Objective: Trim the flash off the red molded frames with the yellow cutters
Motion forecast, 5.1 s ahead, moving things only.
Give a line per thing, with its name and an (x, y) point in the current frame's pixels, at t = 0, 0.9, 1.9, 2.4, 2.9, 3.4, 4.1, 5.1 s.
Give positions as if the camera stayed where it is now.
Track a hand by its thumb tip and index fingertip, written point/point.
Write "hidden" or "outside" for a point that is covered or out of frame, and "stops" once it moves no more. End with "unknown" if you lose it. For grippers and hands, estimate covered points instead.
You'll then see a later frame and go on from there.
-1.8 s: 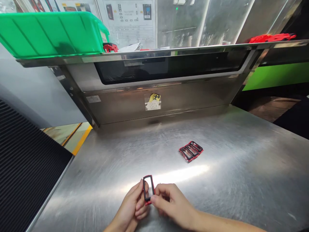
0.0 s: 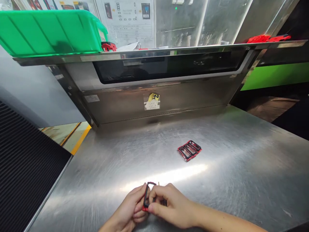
red and black molded frame: (149, 196) (150, 197) (148, 202) (151, 206) (151, 204) (151, 202) (151, 205) (150, 205)
left hand: (149, 180)/(148, 198) (147, 181)/(148, 199) (151, 187)/(145, 204) (151, 185)/(148, 206) (152, 188)/(149, 204) (157, 196)/(158, 191) (155, 197)/(156, 198) (150, 197)/(155, 197)
right hand: (147, 209)/(153, 211) (157, 211)/(152, 210) (158, 184)/(149, 181) (155, 189)/(145, 180) (154, 189)/(143, 188) (154, 194)/(145, 188) (154, 198)/(148, 193) (155, 197)/(150, 192)

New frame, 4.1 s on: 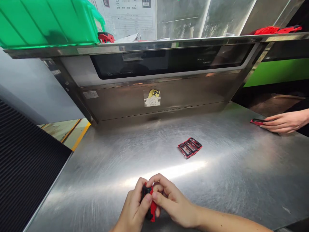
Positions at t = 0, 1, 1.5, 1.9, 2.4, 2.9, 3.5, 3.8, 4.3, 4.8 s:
red and black molded frame: (150, 202) (150, 202) (150, 203) (150, 202) (144, 193) (146, 198) (146, 198) (139, 185) (136, 182) (140, 187)
yellow-handled cutters: hidden hidden hidden hidden (161, 198) (161, 197) (161, 196) (161, 196) (158, 183) (148, 192)
left hand: (154, 194)/(155, 195) (149, 195)/(154, 194) (151, 204)/(154, 195) (148, 197)/(154, 193) (141, 179)/(146, 201) (142, 186)/(150, 189) (143, 179)/(148, 210) (134, 171)/(145, 192) (130, 170)/(141, 188) (135, 172)/(144, 196)
right hand: (154, 196)/(147, 190) (154, 195)/(149, 189) (153, 196)/(148, 190) (153, 195)/(149, 189) (157, 181)/(152, 180) (150, 190)/(143, 187) (152, 181)/(147, 191) (168, 197)/(155, 193) (165, 186)/(159, 185) (157, 196)/(150, 193)

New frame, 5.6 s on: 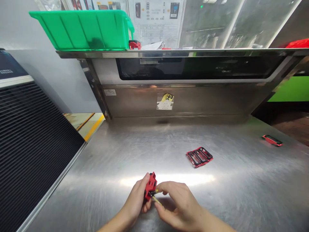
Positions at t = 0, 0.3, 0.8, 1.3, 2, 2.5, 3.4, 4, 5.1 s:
red and black molded frame: (151, 186) (151, 187) (151, 187) (145, 183) (149, 192) (151, 195) (156, 186) (157, 186) (155, 183)
yellow-handled cutters: (154, 195) (155, 198) (154, 197) (166, 171) (163, 175) (161, 179) hidden hidden hidden
left hand: (149, 172)/(152, 195) (151, 172)/(153, 195) (152, 172)/(153, 194) (145, 169)/(149, 191) (151, 176)/(153, 202) (155, 180)/(154, 208) (159, 182)/(159, 187) (158, 192)/(158, 183) (153, 186)/(157, 191)
right hand: (162, 201)/(156, 196) (159, 201)/(153, 198) (157, 201)/(152, 205) (168, 175)/(171, 171) (162, 181)/(154, 189) (160, 180)/(163, 198) (165, 179)/(158, 173) (165, 195)/(161, 179) (160, 182)/(151, 188)

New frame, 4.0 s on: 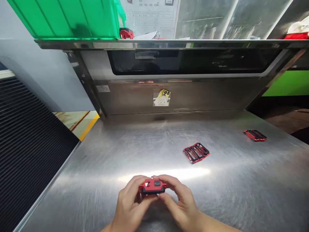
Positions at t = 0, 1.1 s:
left hand: (155, 192)/(154, 183) (149, 186)/(153, 191)
right hand: (161, 195)/(157, 179) (156, 181)/(147, 187)

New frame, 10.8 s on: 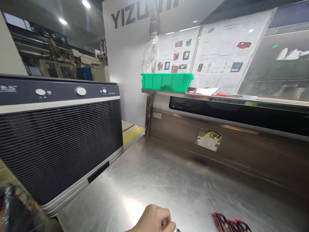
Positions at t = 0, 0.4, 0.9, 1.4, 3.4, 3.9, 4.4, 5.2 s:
red and black molded frame: (222, 224) (222, 224) (222, 224) (222, 224) (222, 224) (222, 224) (222, 224) (184, 221)
left hand: (170, 225)/outside (170, 225)/outside (170, 225)/outside (170, 223)/(165, 231) (173, 223)/outside (174, 223)/outside (176, 222)/outside (177, 202)/(179, 222)

